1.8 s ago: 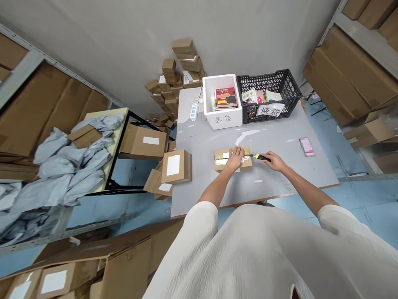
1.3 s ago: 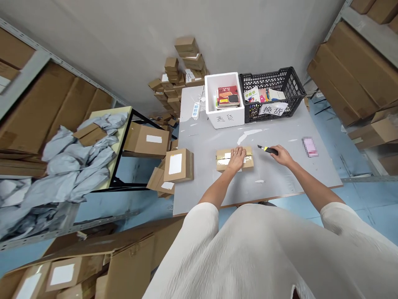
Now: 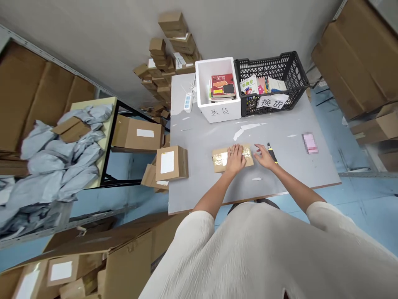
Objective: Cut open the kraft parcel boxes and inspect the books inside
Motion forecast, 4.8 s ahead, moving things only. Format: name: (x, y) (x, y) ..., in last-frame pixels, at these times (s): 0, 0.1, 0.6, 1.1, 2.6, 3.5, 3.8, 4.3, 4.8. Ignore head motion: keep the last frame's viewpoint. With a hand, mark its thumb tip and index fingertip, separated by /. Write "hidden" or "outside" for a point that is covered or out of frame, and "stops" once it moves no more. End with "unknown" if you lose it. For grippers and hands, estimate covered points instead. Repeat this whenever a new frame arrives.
left hand: (243, 157)/(242, 146) (242, 156)/(242, 144) (222, 161)/(212, 149) (222, 164)/(219, 156) (227, 176)/(229, 163) (225, 174)/(219, 147) (225, 174)/(218, 147) stops
right hand: (255, 154)/(254, 145) (250, 157)/(248, 144) (250, 152)/(246, 141) (249, 136)/(251, 135) (240, 155)/(245, 140) (258, 149)/(255, 140) (262, 152)/(263, 138) (237, 162)/(232, 159) (231, 164)/(224, 163)

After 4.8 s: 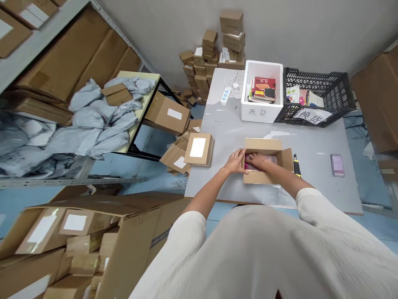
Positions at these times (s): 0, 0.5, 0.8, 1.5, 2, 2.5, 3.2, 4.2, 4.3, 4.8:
kraft cardboard parcel box: (262, 161) (262, 162) (263, 162) (263, 162) (263, 163) (263, 164) (263, 166) (265, 166) (266, 166) (270, 168)
magenta paperback book: (261, 162) (261, 162) (261, 162) (261, 162) (261, 162) (261, 162) (261, 162) (263, 165) (264, 165) (266, 168)
translucent white wrapping sheet: (267, 159) (267, 159) (267, 159) (267, 159) (267, 159) (267, 159) (267, 159) (268, 163) (269, 163) (274, 164)
right hand: (253, 165)/(246, 162) (251, 165)/(245, 163) (252, 169)/(249, 165) (255, 171)/(253, 168) (257, 172)/(254, 173) (257, 173)/(254, 173) (253, 174)/(245, 172) (248, 172)/(246, 168) (248, 171)/(247, 169) (253, 170)/(253, 167)

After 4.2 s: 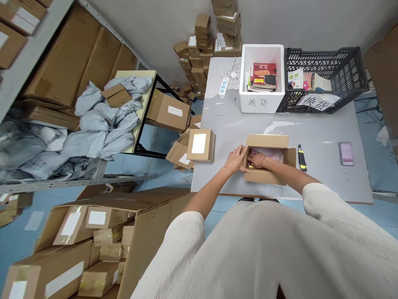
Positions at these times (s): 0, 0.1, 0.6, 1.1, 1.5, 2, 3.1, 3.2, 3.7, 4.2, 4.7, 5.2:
kraft cardboard parcel box: (267, 159) (268, 158) (272, 160) (272, 160) (262, 153) (252, 139) (250, 139) (249, 139) (250, 140) (249, 137) (245, 118) (243, 116)
magenta paperback book: (265, 158) (265, 158) (268, 160) (267, 157) (267, 150) (302, 125) (282, 164) stops
translucent white wrapping sheet: (271, 155) (271, 155) (277, 156) (264, 159) (255, 151) (276, 122) (279, 154) (280, 154) (276, 159) stops
left hand: (249, 174)/(247, 145) (249, 173)/(248, 145) (255, 171)/(254, 144) (254, 169)/(254, 144) (246, 162)/(243, 138) (240, 150)/(237, 134) (251, 159)/(251, 153) (251, 159)/(251, 153) (232, 146)/(219, 136) (238, 151)/(229, 134) (234, 136)/(229, 119) (231, 140)/(229, 139)
right hand: (250, 165)/(248, 161) (250, 164)/(249, 162) (255, 163)/(255, 160) (269, 160)/(270, 159) (272, 151)/(270, 149) (306, 134)/(301, 125) (285, 176)/(280, 170) (284, 173)/(280, 167) (272, 154)/(269, 136) unknown

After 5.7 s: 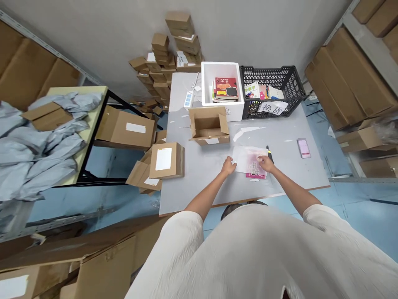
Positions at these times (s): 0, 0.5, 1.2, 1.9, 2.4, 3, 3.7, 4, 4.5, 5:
magenta paperback book: (255, 164) (254, 165) (245, 162) (246, 162) (246, 161) (223, 172) (220, 174) stops
translucent white wrapping sheet: (249, 159) (250, 160) (245, 157) (248, 158) (247, 157) (248, 160) (242, 163) (242, 158) (220, 141) (210, 122)
left hand: (235, 164)/(233, 160) (241, 172)/(239, 162) unknown
right hand: (259, 162)/(257, 158) (259, 171)/(258, 168) (258, 162)/(259, 157) (254, 169)/(254, 160) (254, 171)/(255, 160) (252, 172)/(256, 159) (250, 162)/(247, 162) (242, 156)/(242, 154) (226, 142)/(225, 140) (218, 122)/(219, 117)

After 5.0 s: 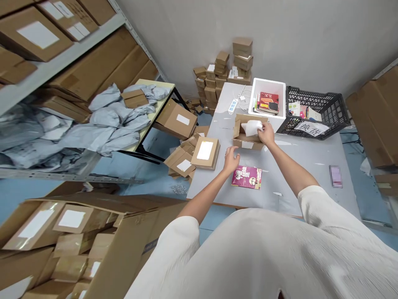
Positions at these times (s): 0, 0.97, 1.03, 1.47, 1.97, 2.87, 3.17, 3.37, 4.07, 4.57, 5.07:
magenta paperback book: (247, 177) (247, 177) (247, 176) (250, 177) (258, 177) (260, 178) (261, 176) (260, 170) (256, 177) (263, 172) (259, 167)
left hand: (237, 155)/(239, 147) (238, 171)/(238, 165) (238, 173)/(237, 167) (244, 183)/(240, 176) unknown
right hand: (258, 130)/(260, 125) (271, 161)/(267, 159) (268, 167)/(265, 165) (263, 180)/(263, 173) (270, 181)/(269, 174) (265, 181)/(266, 179) (266, 178)/(268, 177) (263, 174)/(263, 173) (263, 179)/(263, 178) (266, 174)/(269, 173) (259, 180)/(258, 177)

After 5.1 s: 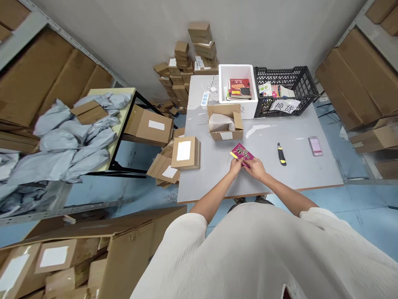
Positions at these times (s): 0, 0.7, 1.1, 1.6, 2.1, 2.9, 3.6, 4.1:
magenta paperback book: (243, 154) (244, 160) (258, 150) (273, 131) (279, 106) (266, 91) stops
left hand: (244, 155)/(243, 156) (236, 154)/(238, 158) (254, 164)/(251, 160) (269, 145)/(264, 142) (275, 117)/(270, 117) (263, 116)/(261, 114) (238, 139)/(237, 136) (218, 138)/(208, 128)
right hand: (244, 167)/(242, 164) (252, 165)/(253, 164) (265, 156)/(265, 156) (282, 144)/(280, 142) (288, 117)/(286, 116) (278, 112)/(278, 111) (260, 130)/(260, 129) (238, 136)/(242, 123)

